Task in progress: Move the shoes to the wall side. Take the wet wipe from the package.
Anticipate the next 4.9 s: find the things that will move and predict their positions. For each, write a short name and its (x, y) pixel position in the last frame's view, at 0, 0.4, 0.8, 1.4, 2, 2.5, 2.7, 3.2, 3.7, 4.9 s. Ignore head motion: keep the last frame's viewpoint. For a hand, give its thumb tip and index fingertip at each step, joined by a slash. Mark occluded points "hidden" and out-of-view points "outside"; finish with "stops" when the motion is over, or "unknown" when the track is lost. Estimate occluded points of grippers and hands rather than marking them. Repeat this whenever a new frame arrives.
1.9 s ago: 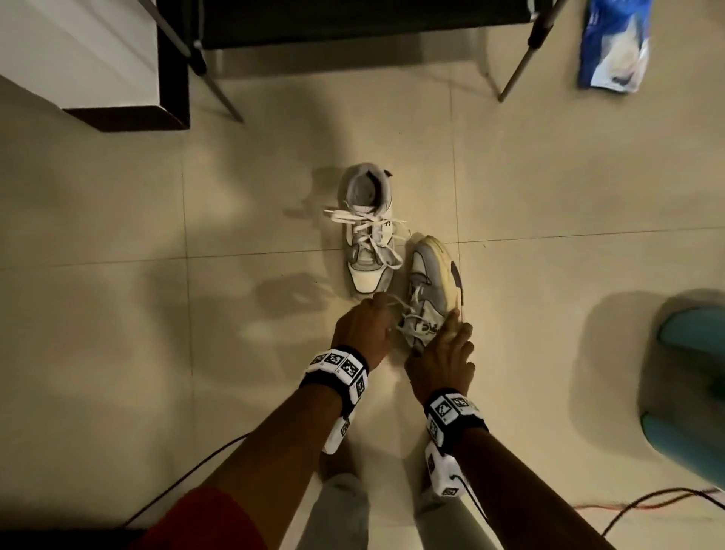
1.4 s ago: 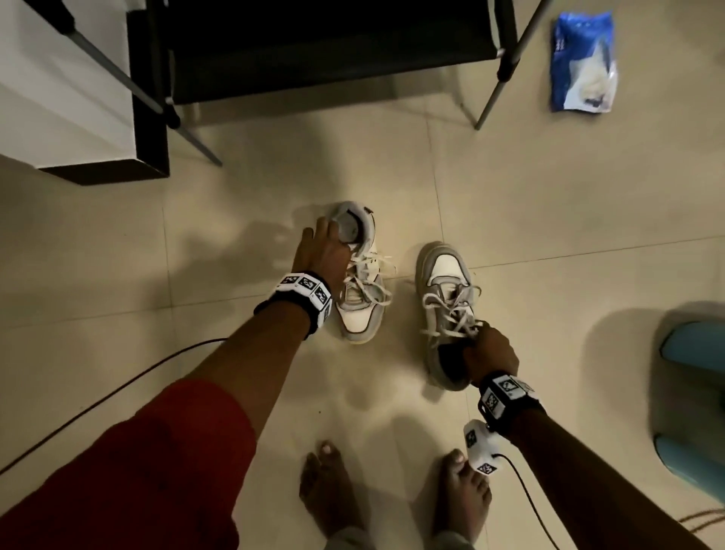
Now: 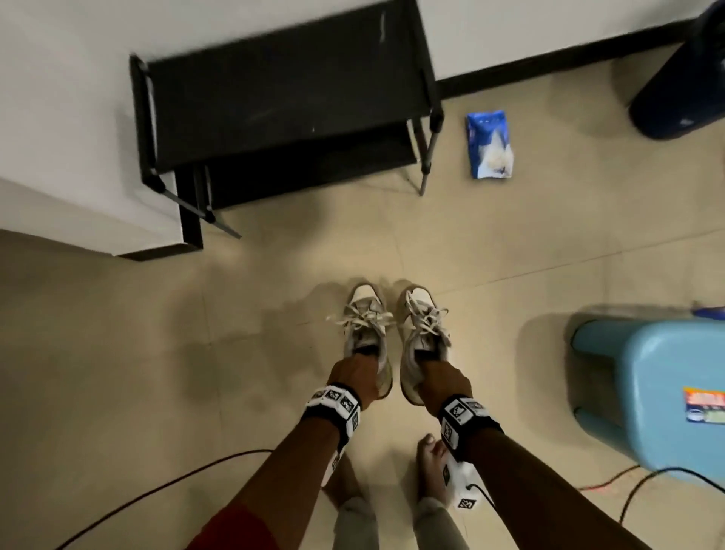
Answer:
white and grey sneaker: (366, 336) (540, 239) outside outside (581, 117) (567, 165) (568, 174) (564, 174) (568, 168) (566, 178)
white and grey sneaker: (423, 338) (581, 284) outside outside (608, 143) (588, 173) (587, 174) (582, 168) (590, 160) (590, 167)
left hand: (373, 377)/(371, 368) (559, 430)/(537, 416) outside outside (606, 156)/(603, 165) (585, 200)/(584, 202) (590, 209)/(585, 209) (577, 207)/(573, 198) (602, 192)/(584, 181) (502, 164)/(487, 154)
right hand: (423, 385)/(421, 366) outside/(704, 431) outside outside (650, 163)/(639, 159) (616, 208)/(613, 201) (623, 212)/(618, 199) (621, 208)/(618, 198) (617, 189)/(615, 177) (499, 141)/(498, 141)

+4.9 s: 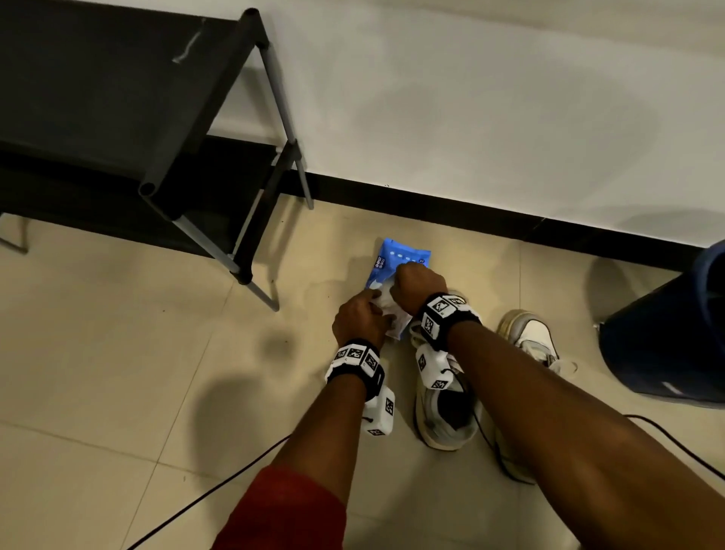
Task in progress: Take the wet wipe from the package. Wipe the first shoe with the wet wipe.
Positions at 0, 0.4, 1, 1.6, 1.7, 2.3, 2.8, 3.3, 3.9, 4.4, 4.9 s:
white and grey sneaker: (530, 369) (530, 369) (530, 369) (530, 369) (530, 369) (530, 369) (530, 369) (530, 369) (530, 369) (530, 369) (522, 392)
blue wet wipe package: (394, 279) (393, 284) (400, 288) (401, 304) stops
white wet wipe: hidden (396, 295) (376, 300) (482, 372) (521, 392) (572, 476) (551, 471) (577, 480) (579, 471) (573, 474) (656, 474)
left hand: (392, 317)/(380, 293) (395, 307)/(382, 293) (378, 303)/(374, 308) (448, 372)/(445, 351) (465, 377)/(470, 367) (561, 421)/(513, 383) (546, 427)/(485, 390) (613, 526)/(595, 477) (536, 464)/(543, 471) (561, 450)/(562, 440) (566, 484)/(560, 449)
right hand: (398, 284)/(400, 283) (413, 288)/(410, 291) (413, 309)/(412, 299) (513, 387)/(500, 382) (560, 415)/(531, 385) (630, 516)/(648, 455) (581, 531)/(596, 472) (578, 515)/(594, 475) (611, 486)/(606, 482) (603, 490)/(609, 477) (651, 487)/(662, 473)

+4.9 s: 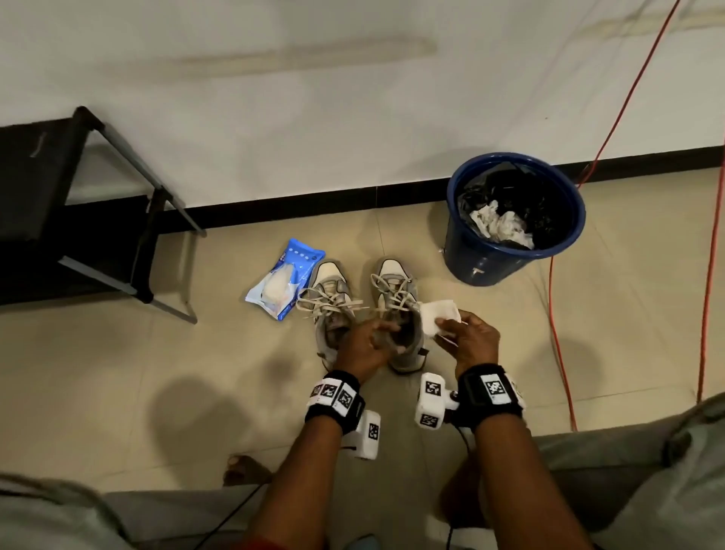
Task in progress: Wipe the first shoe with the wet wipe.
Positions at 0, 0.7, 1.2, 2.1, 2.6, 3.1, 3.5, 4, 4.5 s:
white and grey sneaker: (399, 314) (409, 337) (393, 333) (400, 320) (402, 312) (395, 308) (391, 303) (400, 313) (383, 337)
white wet wipe: (439, 316) (455, 304) (387, 325) (409, 319) (414, 315) (405, 315) (399, 308) (411, 290) (384, 324)
left hand: (400, 348)/(394, 329) (415, 397)/(399, 323) (413, 377)/(393, 320) (408, 372)/(390, 312) (411, 351)/(368, 291) (410, 338)/(368, 286) (410, 332)/(370, 282) (406, 362)/(375, 300) (386, 392)/(365, 318)
right hand: (437, 325)/(444, 315) (460, 315)/(461, 293) (393, 345)/(389, 319) (412, 359)/(406, 322) (424, 357)/(406, 323) (429, 354)/(407, 324) (407, 344)/(394, 317) (432, 309)/(417, 287) (403, 340)/(387, 321)

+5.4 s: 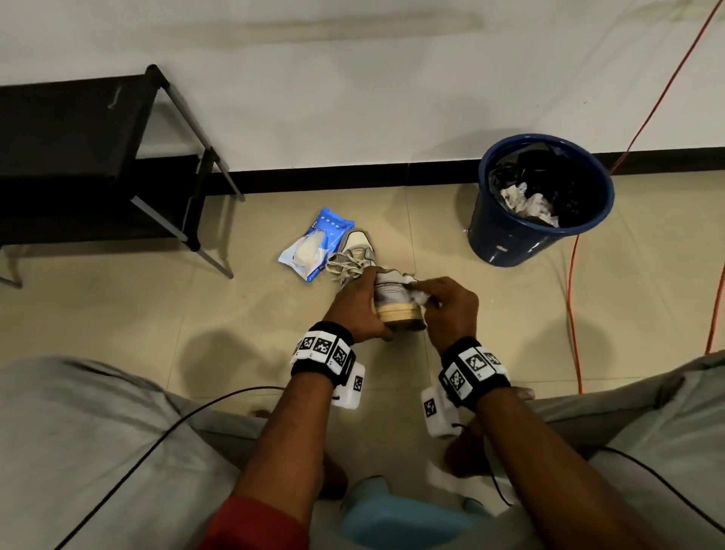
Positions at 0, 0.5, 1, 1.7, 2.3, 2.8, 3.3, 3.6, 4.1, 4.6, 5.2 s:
white and grey sneaker: (398, 301) (404, 290) (403, 296) (394, 287) (388, 281) (393, 297) (395, 307) (393, 308) (392, 300) (394, 294) (393, 286)
white wet wipe: (415, 289) (418, 282) (421, 286) (403, 282) (383, 286) (409, 281) (414, 291) (410, 296) (395, 299) (409, 294) (394, 294)
left hand: (394, 339)/(385, 278) (409, 327)/(395, 262) (410, 334)/(388, 264) (406, 305)/(387, 241) (385, 291)/(376, 242) (391, 337)/(385, 270) (392, 349)/(383, 290) (393, 348)/(383, 290) (397, 335)/(387, 282) (407, 323)/(388, 274) (403, 302)/(387, 257)
right hand: (426, 304)/(412, 289) (427, 289)/(422, 275) (428, 306)/(422, 289) (415, 307)/(406, 290) (391, 309)/(381, 299) (428, 290)/(420, 276) (418, 303)/(416, 287) (414, 303)/(414, 299) (400, 322)/(393, 308) (418, 308)/(409, 299) (413, 299)/(403, 290)

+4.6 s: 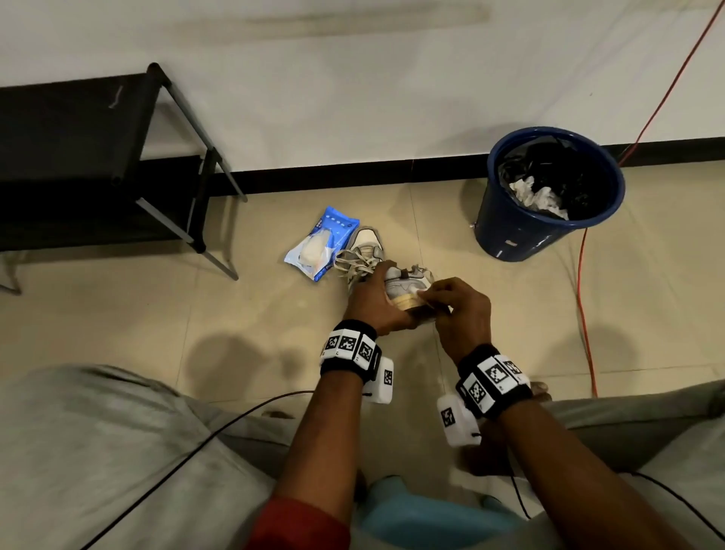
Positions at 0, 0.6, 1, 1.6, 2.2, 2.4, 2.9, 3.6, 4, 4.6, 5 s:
white and grey sneaker: (408, 290) (406, 282) (402, 285) (397, 294) (394, 302) (393, 305) (402, 301) (404, 297) (398, 296) (402, 295) (407, 296)
white wet wipe: (424, 290) (409, 290) (406, 295) (423, 306) (411, 295) (402, 288) (421, 294) (414, 307) (411, 304) (429, 302) (439, 303)
left hand: (422, 320)/(400, 270) (417, 298)/(398, 253) (410, 306)/(392, 261) (401, 315)/(383, 266) (389, 336)/(388, 278) (392, 339)/(391, 279) (397, 340)/(395, 280) (398, 330)/(394, 277) (405, 317)/(391, 274) (399, 311)/(383, 262) (404, 317)/(388, 273)
right hand: (433, 304)/(424, 295) (429, 295)/(419, 286) (413, 300)/(408, 290) (430, 313)/(419, 304) (414, 300)/(408, 290) (410, 298)/(403, 285) (424, 296)/(422, 292) (422, 318)/(417, 309) (421, 315)/(412, 308) (434, 310)/(425, 302) (443, 313)/(438, 301)

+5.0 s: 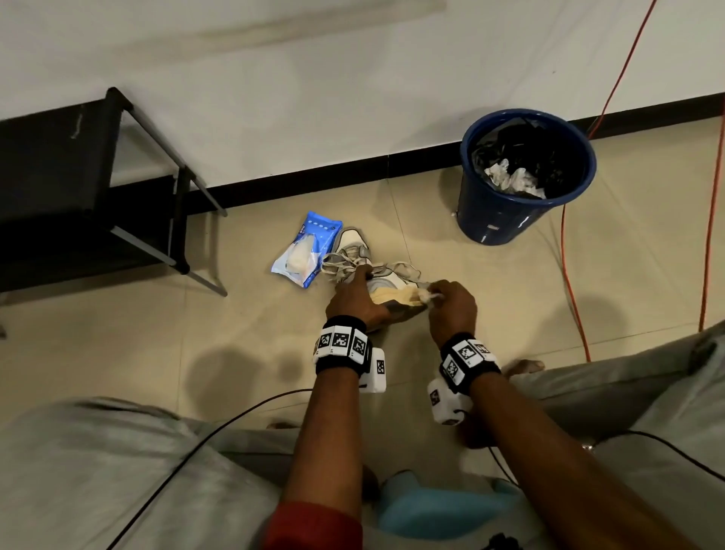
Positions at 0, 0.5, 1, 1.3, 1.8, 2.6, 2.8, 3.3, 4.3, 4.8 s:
white and grey sneaker: (395, 294) (386, 296) (391, 309) (393, 311) (403, 310) (398, 308) (407, 311) (408, 305) (396, 295) (402, 294)
white wet wipe: (428, 296) (395, 303) (405, 293) (404, 295) (419, 299) (402, 297) (425, 291) (422, 301) (416, 296) (434, 289)
left hand: (395, 314)/(374, 273) (396, 321)/(372, 280) (398, 346)/(376, 287) (401, 349)/(379, 290) (405, 348)/(378, 293) (403, 345)/(376, 297) (406, 353)/(379, 295) (409, 347)/(382, 291) (407, 317)/(389, 278) (405, 313)/(389, 274)
right hand: (433, 306)/(427, 294) (400, 312)/(395, 299) (410, 303)/(405, 293) (414, 307)/(404, 296) (430, 314)/(419, 304) (404, 305)/(403, 297) (432, 299)/(429, 297) (428, 307)/(425, 301) (429, 309)/(420, 304) (445, 302)/(436, 296)

